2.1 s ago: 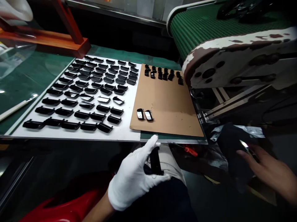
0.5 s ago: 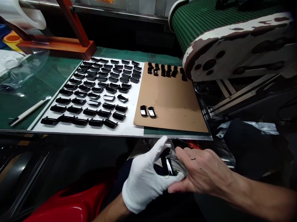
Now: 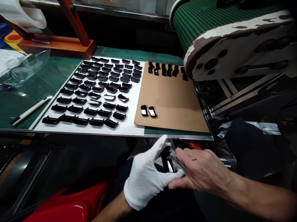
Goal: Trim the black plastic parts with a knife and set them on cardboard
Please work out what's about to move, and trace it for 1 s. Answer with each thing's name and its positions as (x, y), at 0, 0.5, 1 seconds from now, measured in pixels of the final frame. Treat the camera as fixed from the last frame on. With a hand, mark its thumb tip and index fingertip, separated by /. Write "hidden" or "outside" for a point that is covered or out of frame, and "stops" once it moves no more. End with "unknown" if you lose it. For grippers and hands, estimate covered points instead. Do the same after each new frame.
white-handled trimming knife: (179, 163) (184, 158) (181, 165)
glossy black plastic part: (168, 160) (164, 154) (161, 158)
left hand: (180, 171)/(166, 135) (175, 164)/(161, 129) (170, 164)/(161, 131)
right hand: (169, 188)/(182, 162) (167, 181)/(178, 161) (165, 181)/(168, 166)

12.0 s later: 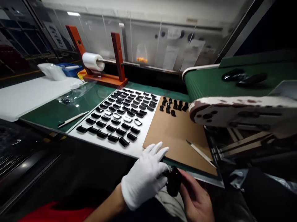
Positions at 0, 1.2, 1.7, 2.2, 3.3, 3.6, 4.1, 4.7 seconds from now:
glossy black plastic part: (165, 173) (159, 192) (150, 208) (158, 209) (157, 141) stops
glossy black plastic part: (174, 181) (187, 198) (175, 210) (171, 207) (182, 170) (175, 176) (171, 179) (164, 185)
black plastic sprue: (169, 172) (172, 193) (162, 208) (164, 211) (192, 180) (186, 184) (183, 184) (172, 186)
left hand: (163, 177)/(166, 173) (167, 205)/(173, 167) outside/(159, 183) outside/(162, 184) unknown
right hand: (176, 187)/(172, 175) (174, 194)/(170, 188) (167, 196)/(163, 211) (161, 189)/(154, 198) (190, 175)/(183, 179) (184, 176)/(177, 185) (183, 175)/(174, 179) (174, 181)/(169, 183)

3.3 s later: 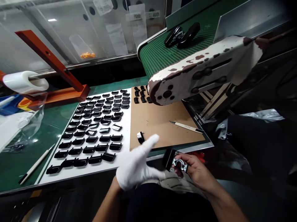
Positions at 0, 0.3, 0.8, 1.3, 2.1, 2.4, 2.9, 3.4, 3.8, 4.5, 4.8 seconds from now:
white-handled trimming knife: (186, 126) (186, 126) (186, 126) (186, 126) (186, 126) (186, 126) (186, 126) (180, 127) (178, 166) (172, 164) (172, 164)
glossy black plastic part: (169, 159) (163, 170) (161, 175) (160, 180) (158, 196) (158, 191) (158, 181) (151, 180) (152, 181) (160, 194) (163, 195)
black plastic sprue: (180, 164) (176, 171) (172, 174) (166, 177) (166, 195) (192, 170) (227, 136) hidden hidden hidden hidden
right hand: (176, 161)/(173, 167) (170, 167)/(169, 176) (169, 166)/(164, 172) (166, 173)/(164, 174) (165, 189)/(169, 199) (177, 194)/(174, 200) (223, 135)/(224, 131) (180, 128)/(178, 128) (180, 168)/(169, 167) outside/(175, 190) outside/(177, 189)

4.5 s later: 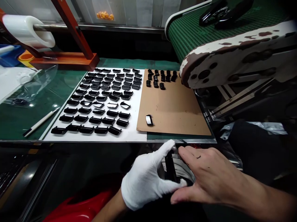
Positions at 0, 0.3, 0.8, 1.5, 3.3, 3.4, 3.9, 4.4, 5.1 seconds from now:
white-handled trimming knife: (185, 145) (185, 145) (186, 145) (187, 147) hidden hidden (198, 168) (200, 152) (194, 147)
glossy black plastic part: (149, 120) (149, 120) (149, 120) (149, 120) (149, 120) (149, 120) (149, 120) (178, 153) (181, 160)
glossy black plastic part: (170, 167) (172, 168) (174, 169) (174, 167) (173, 118) stops
left hand: (181, 184)/(171, 139) (184, 186)/(174, 140) (188, 187)/(177, 144) (188, 184)/(177, 145) (161, 127)/(159, 107) (154, 130)/(154, 111) (152, 127)/(153, 111) (187, 173)/(177, 129) (193, 180)/(180, 136)
right hand: (171, 206)/(184, 167) (172, 202)/(185, 167) (178, 198)/(186, 165) (181, 194)/(185, 166) unknown

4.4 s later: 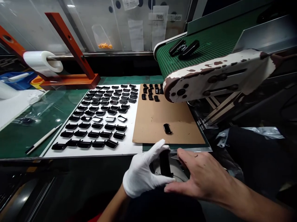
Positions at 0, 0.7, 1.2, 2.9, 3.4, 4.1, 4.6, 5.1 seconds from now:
white-handled trimming knife: (182, 162) (177, 157) (177, 154) hidden (181, 121) hidden hidden hidden
glossy black plastic part: (165, 163) (167, 171) (166, 167) (159, 128) stops
pair of black plastic parts on a sprue: (184, 49) (184, 49) (184, 49) (184, 49) (178, 48) (129, 151) (154, 132) (164, 130)
left hand: (175, 184)/(164, 141) (179, 191)/(166, 147) (178, 182)/(164, 147) (137, 70)/(136, 62) (170, 49)/(180, 48) (135, 146)/(138, 147) (159, 133)/(162, 133) (166, 132)/(169, 135)
right hand: (164, 190)/(180, 165) (165, 196)/(177, 167) (166, 188)/(178, 168) unknown

